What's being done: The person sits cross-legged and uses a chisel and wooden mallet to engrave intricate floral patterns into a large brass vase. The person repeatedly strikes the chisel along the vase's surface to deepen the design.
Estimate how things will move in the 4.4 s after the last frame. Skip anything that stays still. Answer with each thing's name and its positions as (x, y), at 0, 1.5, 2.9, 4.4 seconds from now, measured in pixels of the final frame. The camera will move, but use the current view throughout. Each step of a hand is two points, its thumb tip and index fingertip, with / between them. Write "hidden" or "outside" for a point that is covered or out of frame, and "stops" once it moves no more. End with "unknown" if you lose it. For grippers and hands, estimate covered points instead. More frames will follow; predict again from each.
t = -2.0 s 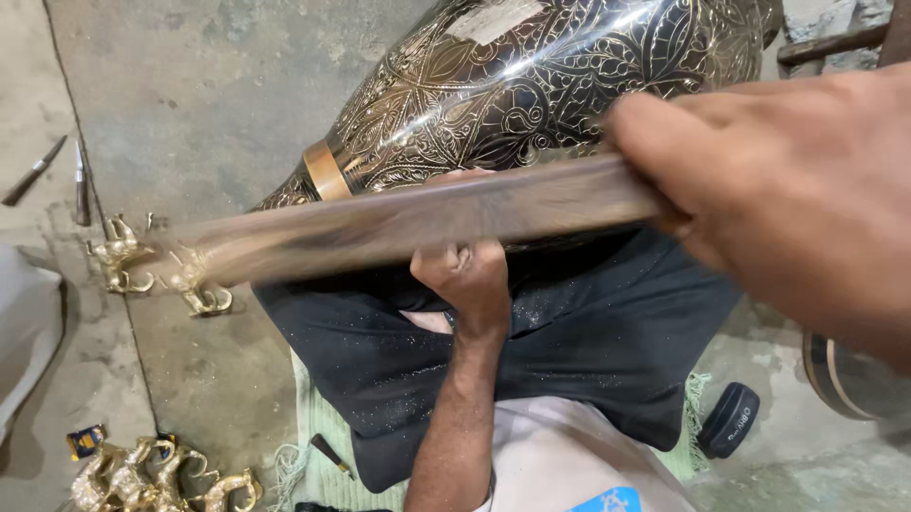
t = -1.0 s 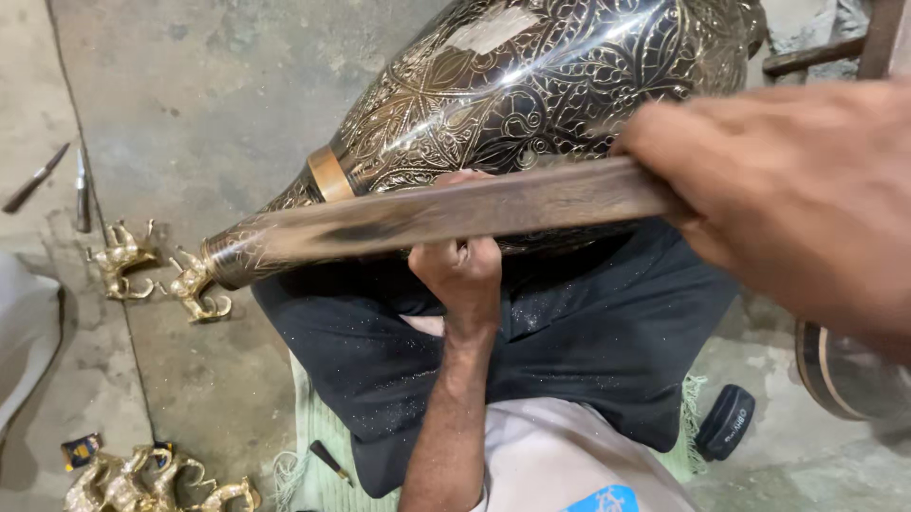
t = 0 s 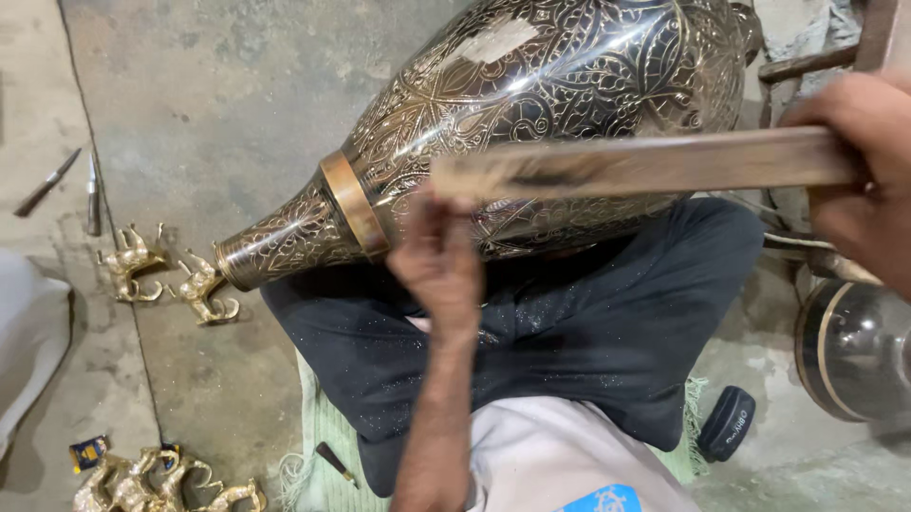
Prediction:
flat wooden mallet stick: (655, 164) (693, 146) (692, 171) (641, 185)
red-handled metal chisel: hidden (540, 170) (568, 170) hidden
left hand: (452, 201)/(442, 177) (534, 178)/(551, 141) (540, 186)/(567, 160) (552, 191)/(586, 174)
right hand: (813, 188)/(788, 144) (705, 250)/(727, 214) (688, 250)/(702, 219) (679, 238)/(693, 229)

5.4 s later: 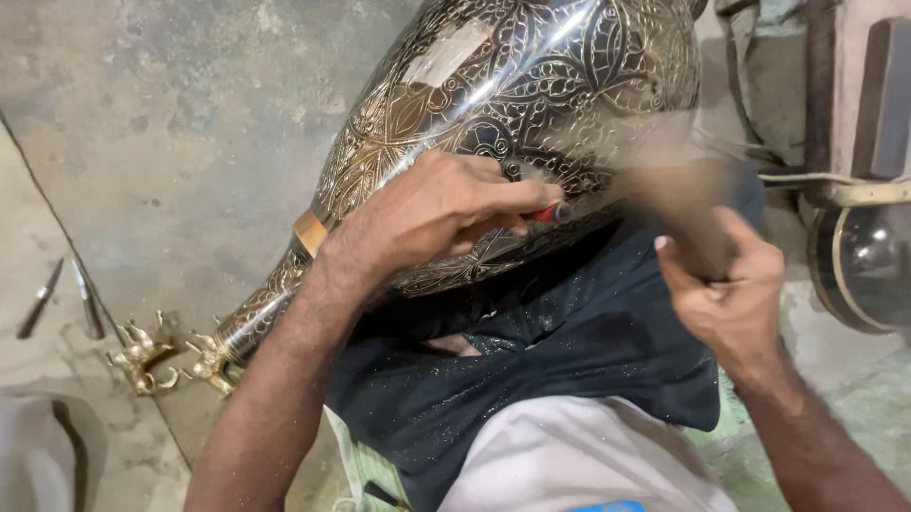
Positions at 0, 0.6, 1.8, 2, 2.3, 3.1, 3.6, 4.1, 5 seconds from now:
large engraved brass vase: (491, 125) (491, 125) (491, 125) (472, 145) (482, 137) (467, 156) (468, 168) (459, 175) (397, 172)
flat wooden mallet stick: (686, 210) (644, 213) (397, 487) stops
red-handled metal chisel: (545, 212) (511, 192) (178, 415) (164, 380) (156, 372) (147, 359) (142, 365) (146, 356) (132, 400)
left hand: (515, 205)/(558, 194) (465, 198)/(507, 181) (197, 401)/(188, 401) (148, 396)/(159, 365) (131, 384)/(154, 356) (159, 431)/(147, 370) (176, 417)/(142, 374) (166, 406)/(146, 364) (117, 400)/(117, 386)
right hand: (670, 246)/(679, 232) (687, 258)/(692, 244) (733, 52)/(727, 35) outside outside outside outside outside (682, 118)/(710, 87)

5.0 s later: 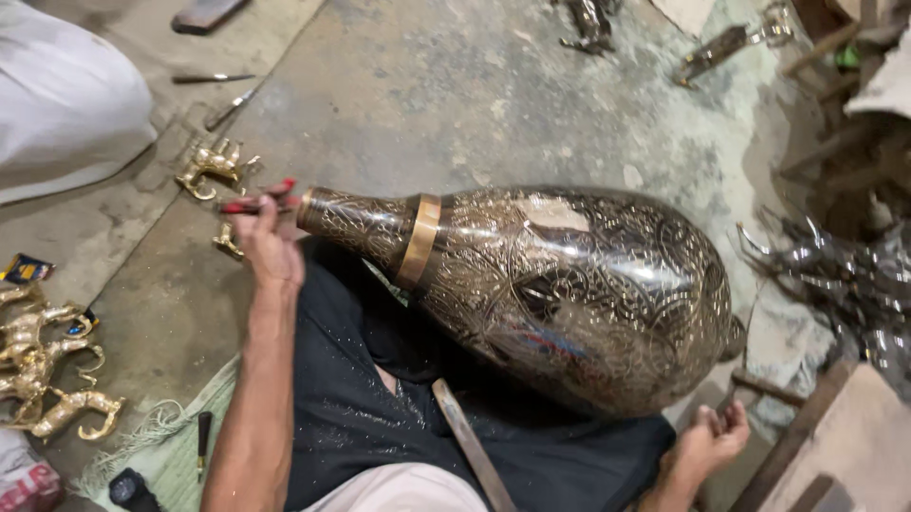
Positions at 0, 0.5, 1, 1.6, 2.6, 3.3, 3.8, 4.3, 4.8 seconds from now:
flat wooden mallet stick: (474, 447) (516, 472) (673, 436) (697, 270) (668, 197) (673, 191) (718, 248) (675, 252) (679, 251)
red-handled metal chisel: (258, 202) (415, 217) (515, 242) (576, 271) (567, 278) (577, 285) (582, 284) (572, 274) (576, 268)
left hand: (254, 193)/(261, 186) (425, 236)/(420, 208) (526, 263)/(523, 231) (551, 279)/(589, 258) (562, 286)/(594, 264) (552, 288)/(588, 273) (555, 284)/(595, 273) (553, 282)/(593, 268) (561, 282)/(591, 257)
right hand: (709, 404)/(739, 402) outside/(531, 510) outside (670, 486)/(699, 458) (684, 418)/(700, 400) (666, 408)/(692, 392) (701, 436)/(720, 419) (676, 451)/(714, 427) (699, 444)/(718, 419)

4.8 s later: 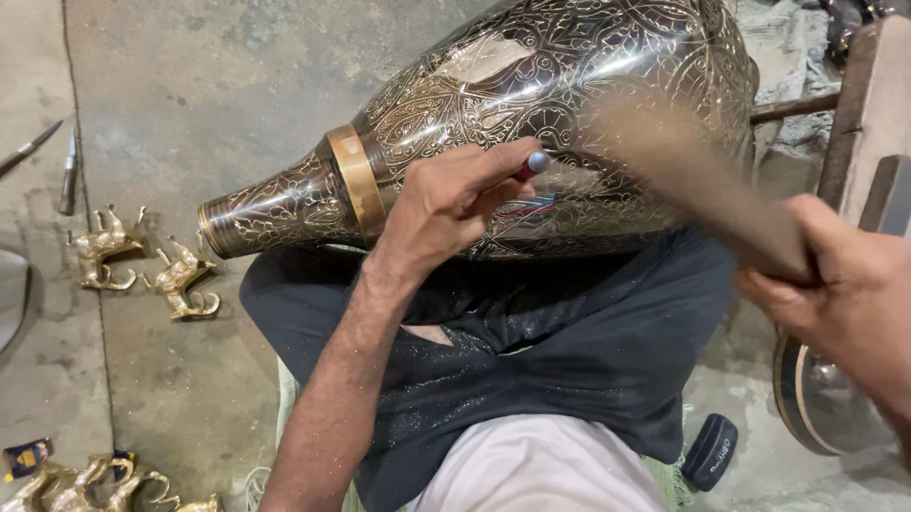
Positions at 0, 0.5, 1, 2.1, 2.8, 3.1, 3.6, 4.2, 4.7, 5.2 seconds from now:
flat wooden mallet stick: (705, 192) (678, 174) (656, 182) (664, 174) (687, 151) (666, 176) (554, 197) (551, 191) (536, 192) (535, 190)
red-handled metal chisel: (530, 166) (516, 170) (511, 169) (530, 166) (485, 171) (494, 187) (472, 233) stops
left hand: (522, 189)/(539, 145) (521, 188)/(519, 147) (520, 188)/(525, 151) (523, 187)/(539, 150) (504, 180)/(493, 145) (510, 186)/(490, 152) (494, 194)/(482, 174) (488, 208)/(486, 185) (490, 202)/(490, 198) (493, 199)/(491, 191)
right hand: (746, 262)/(753, 226) (740, 254)/(758, 203) (728, 258)/(737, 218) (734, 239)/(743, 208) (725, 254)/(746, 207) (739, 243)/(752, 207) (683, 228)/(688, 187) (688, 207)/(709, 180) (671, 214)/(697, 182) (671, 220)/(701, 191)

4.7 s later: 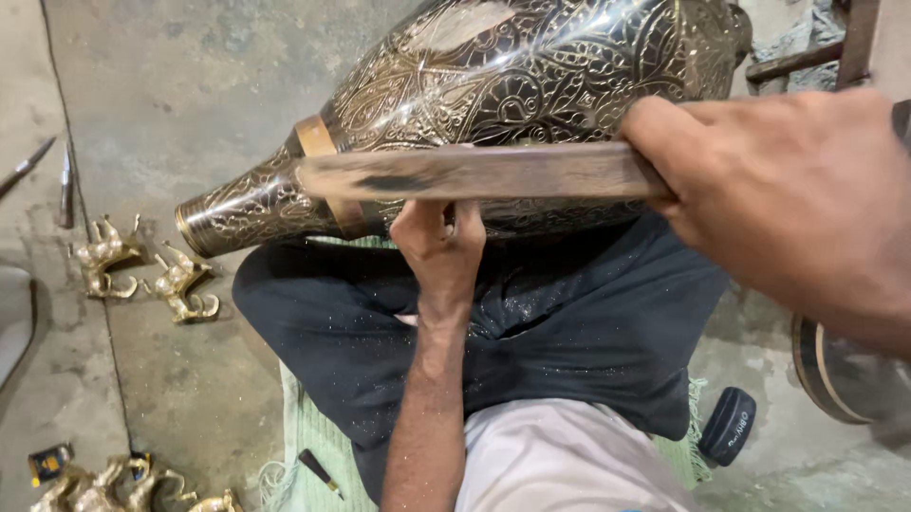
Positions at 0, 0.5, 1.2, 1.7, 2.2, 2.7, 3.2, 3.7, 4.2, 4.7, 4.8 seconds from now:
flat wooden mallet stick: (498, 172) (500, 170) (626, 161) (731, 138) (669, 161) (697, 141) (639, 146) (692, 137) (707, 143) (692, 182) (665, 172)
red-handled metal chisel: (448, 215) (448, 215) (482, 172) (511, 136) (541, 155) (543, 155) (556, 152) (564, 156) stops
left hand: (463, 187)/(462, 182) (466, 183)/(462, 175) (467, 184)/(471, 172) (522, 158)/(531, 121) (546, 165)/(558, 127) (537, 163)/(553, 133) (540, 161)/(570, 131) (552, 172)/(576, 140) (549, 176)/(576, 143) (555, 177)/(577, 145) (556, 180)/(578, 145)
right hand: (638, 184)/(661, 148) (641, 190)/(669, 156) (777, 169)/(763, 137) (711, 256)/(728, 245) (719, 250)/(738, 214) (728, 230)/(741, 198) (725, 227)/(745, 206) (710, 219)/(736, 216) (702, 239)/(718, 229) (691, 256)/(707, 234) (690, 251)/(713, 237)

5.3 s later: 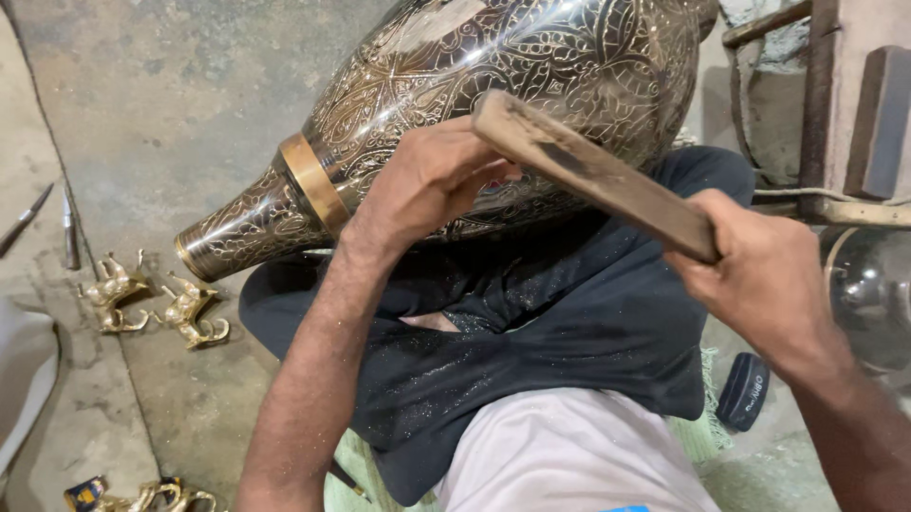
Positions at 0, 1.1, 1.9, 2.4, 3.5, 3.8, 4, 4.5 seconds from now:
flat wooden mallet stick: (601, 178) (618, 171) (590, 165) (649, 139) (670, 140) (578, 155) (585, 155) (719, 141)
left hand: (508, 171)/(534, 133) (511, 176)/(530, 138) (507, 174)/(527, 136) (504, 175)/(528, 135) (507, 179)/(520, 149) (504, 181)/(516, 150) (506, 180)/(523, 147) (501, 177)/(524, 135)
right hand: (659, 242)/(678, 225) (659, 238)/(675, 203) (653, 224)/(671, 201) (650, 215)/(670, 202) (641, 216)/(656, 193) (640, 212)/(654, 197) (631, 214)/(652, 202) (640, 205)/(656, 198)

